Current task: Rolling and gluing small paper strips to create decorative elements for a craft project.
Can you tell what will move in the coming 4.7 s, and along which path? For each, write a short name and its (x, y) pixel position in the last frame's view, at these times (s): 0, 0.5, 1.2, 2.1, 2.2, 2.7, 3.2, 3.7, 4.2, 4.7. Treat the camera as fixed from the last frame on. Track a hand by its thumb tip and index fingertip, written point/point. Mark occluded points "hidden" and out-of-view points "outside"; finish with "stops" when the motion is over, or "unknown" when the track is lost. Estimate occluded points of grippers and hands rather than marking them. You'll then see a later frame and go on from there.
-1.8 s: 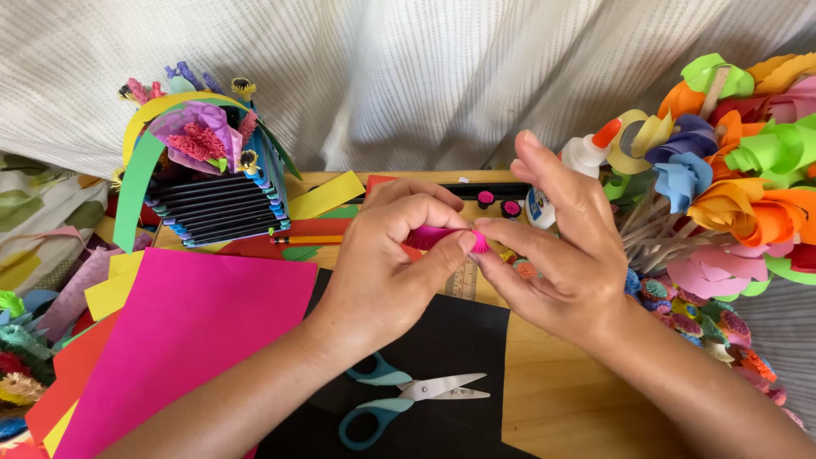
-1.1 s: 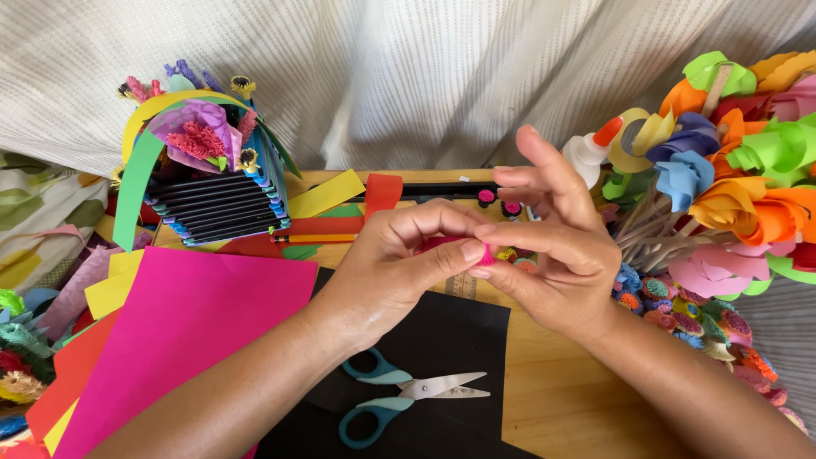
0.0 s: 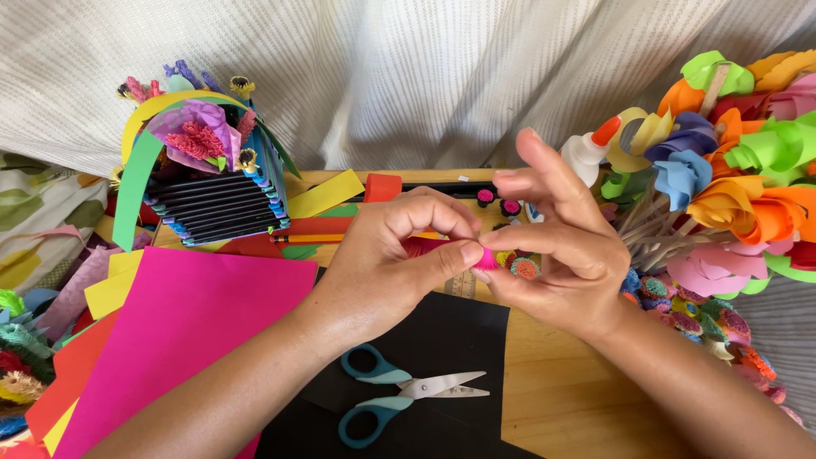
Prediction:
left hand: (483, 249)/(474, 247) (480, 245)/(488, 241) (477, 237)/(476, 236) (483, 255)/(490, 243) (483, 249)/(487, 243) (480, 242)/(479, 234) (476, 243)/(470, 240) (478, 255)/(494, 241) (477, 241)/(487, 236) (484, 244)/(480, 237)
right hand: (480, 263)/(487, 237) (474, 273)/(484, 230) (472, 250)/(479, 216) (484, 265)/(483, 235) (480, 258)/(481, 233) (477, 244)/(480, 219) (476, 258)/(482, 226) (481, 272)/(482, 241) (465, 266)/(473, 220) (477, 242)/(474, 223)

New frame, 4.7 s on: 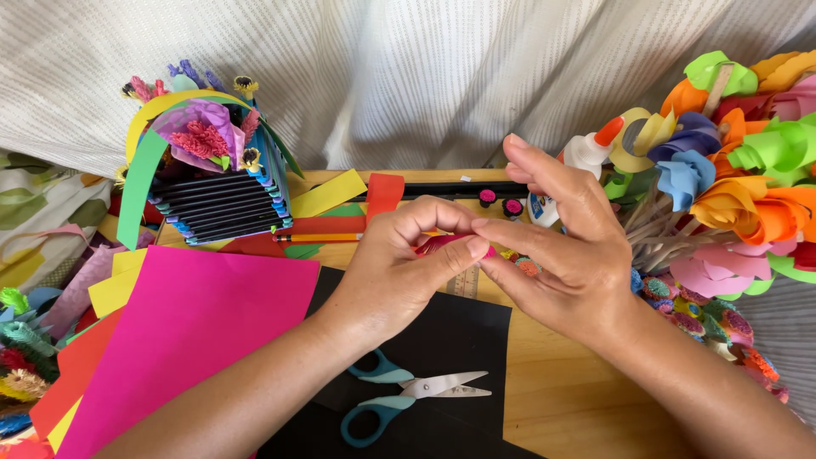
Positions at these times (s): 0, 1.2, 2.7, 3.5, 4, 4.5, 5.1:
pink fringed paper strip coil: (478, 246) (490, 258) (476, 245) (492, 269) (480, 256) (433, 271) (397, 313)
left hand: (485, 244)/(481, 237) (490, 252)/(479, 251) (476, 241)/(463, 242) (482, 264)/(496, 253) (480, 252)/(484, 245) (438, 269)/(436, 262) (401, 306)/(395, 312)
right hand: (478, 242)/(475, 223) (485, 270)/(491, 239) (476, 247)/(474, 228) (484, 287)/(486, 253) (475, 267)/(481, 233) (423, 273)/(431, 260) (404, 331)/(406, 303)

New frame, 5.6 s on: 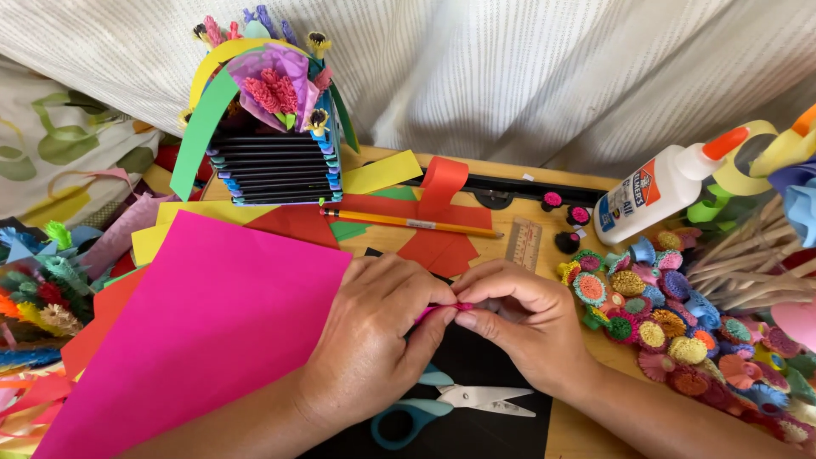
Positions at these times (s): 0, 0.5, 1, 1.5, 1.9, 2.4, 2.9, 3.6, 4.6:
pink fringed paper strip coil: (456, 307) (463, 312) (451, 306) (450, 311) (456, 307) (462, 327) (461, 312) (459, 310) (465, 332)
left hand: (455, 305)/(447, 309) (454, 306)/(444, 312) (455, 300)/(440, 304) (457, 304)/(437, 312) (462, 307)/(445, 311) (462, 319)/(457, 324) (455, 308)/(463, 296) (457, 307)/(455, 304) (468, 330)/(473, 337)
right hand: (460, 319)/(461, 305) (463, 320)/(459, 301) (458, 320)/(447, 295) (465, 315)/(448, 303) (466, 311)/(453, 266) (471, 326)/(443, 257) (474, 296)/(448, 246) (471, 303)/(450, 239) (474, 329)/(437, 244)

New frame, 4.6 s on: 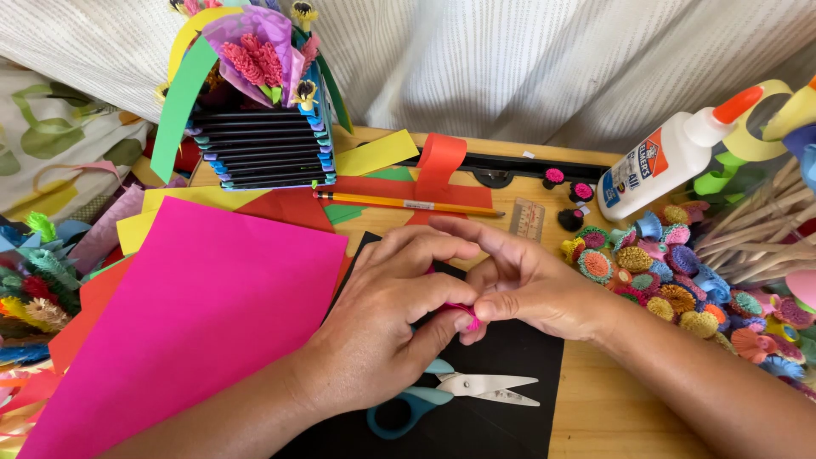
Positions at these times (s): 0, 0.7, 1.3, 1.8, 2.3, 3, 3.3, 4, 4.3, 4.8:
pink fringed paper strip coil: (465, 315) (452, 291) (449, 299) (459, 299) (464, 307) (463, 310) (459, 300) (419, 246) stops
left hand: (469, 312)/(474, 319) (463, 292)/(456, 288) (472, 303)/(463, 293) (463, 291)/(452, 292) (469, 304)/(458, 295) (469, 309)/(475, 291) (467, 297)/(462, 290) (431, 244)/(426, 240) (425, 250)/(425, 243) (423, 241)/(420, 244)
right hand: (475, 311)/(434, 225) (463, 307)/(479, 277) (464, 300)/(467, 287) (458, 295)/(463, 281) (463, 311)/(466, 290) (453, 320)/(466, 281) (460, 306)/(462, 280) (414, 248)/(413, 226) (421, 252)/(422, 234) (415, 251)/(421, 232)

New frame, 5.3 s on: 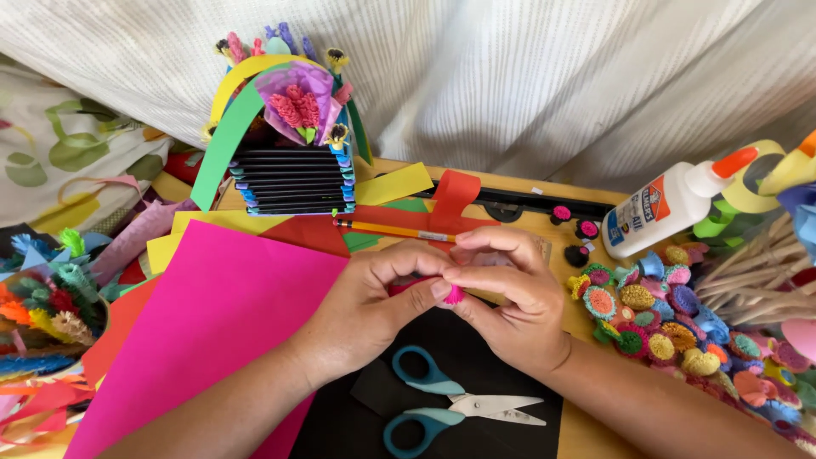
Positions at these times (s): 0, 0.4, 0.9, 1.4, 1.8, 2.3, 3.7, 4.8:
left hand: (458, 280)/(458, 289) (453, 285)/(453, 292) (448, 280)/(455, 282) (450, 271)/(449, 271) (450, 270)/(453, 271) (450, 266)/(454, 266) (449, 288)/(458, 296) (444, 289)/(440, 281)
right hand: (441, 293)/(449, 271) (444, 294)/(443, 275) (438, 301)/(442, 271) (443, 282)/(447, 262) (435, 288)/(444, 264) (435, 289)/(447, 263) (437, 310)/(449, 280) (432, 290)/(446, 270)

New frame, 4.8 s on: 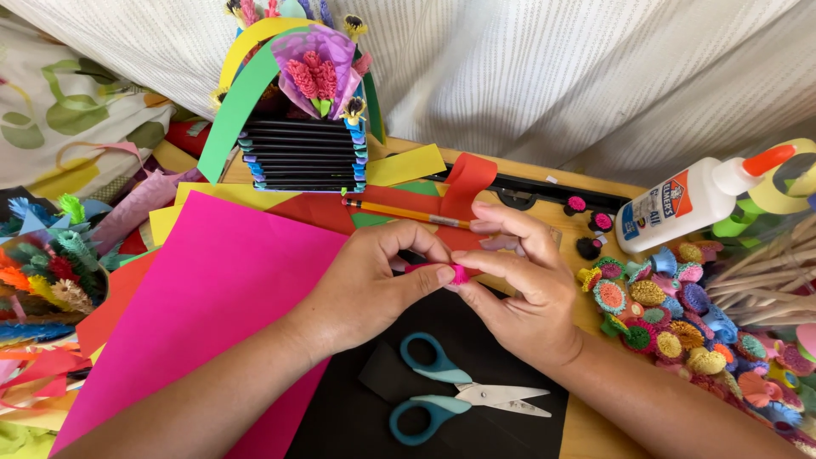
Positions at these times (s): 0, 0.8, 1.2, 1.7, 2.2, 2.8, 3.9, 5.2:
pink fringed paper strip coil: (455, 274) (460, 289) (459, 292) (457, 296) (457, 284) (463, 293) (461, 289) (464, 301)
left hand: (455, 276)/(451, 267) (462, 278)/(473, 280) (459, 283)/(469, 272) (461, 288)/(455, 275) (459, 285)/(450, 278) (460, 286)/(453, 285) (462, 296)/(455, 277) (464, 296)/(474, 296)
right hand: (443, 276)/(459, 257) (445, 300)/(459, 269) (434, 312)/(454, 256) (442, 295)/(451, 273) (444, 284)/(457, 266) (444, 300)/(460, 274) (450, 287)/(455, 272) (454, 308)/(463, 279)

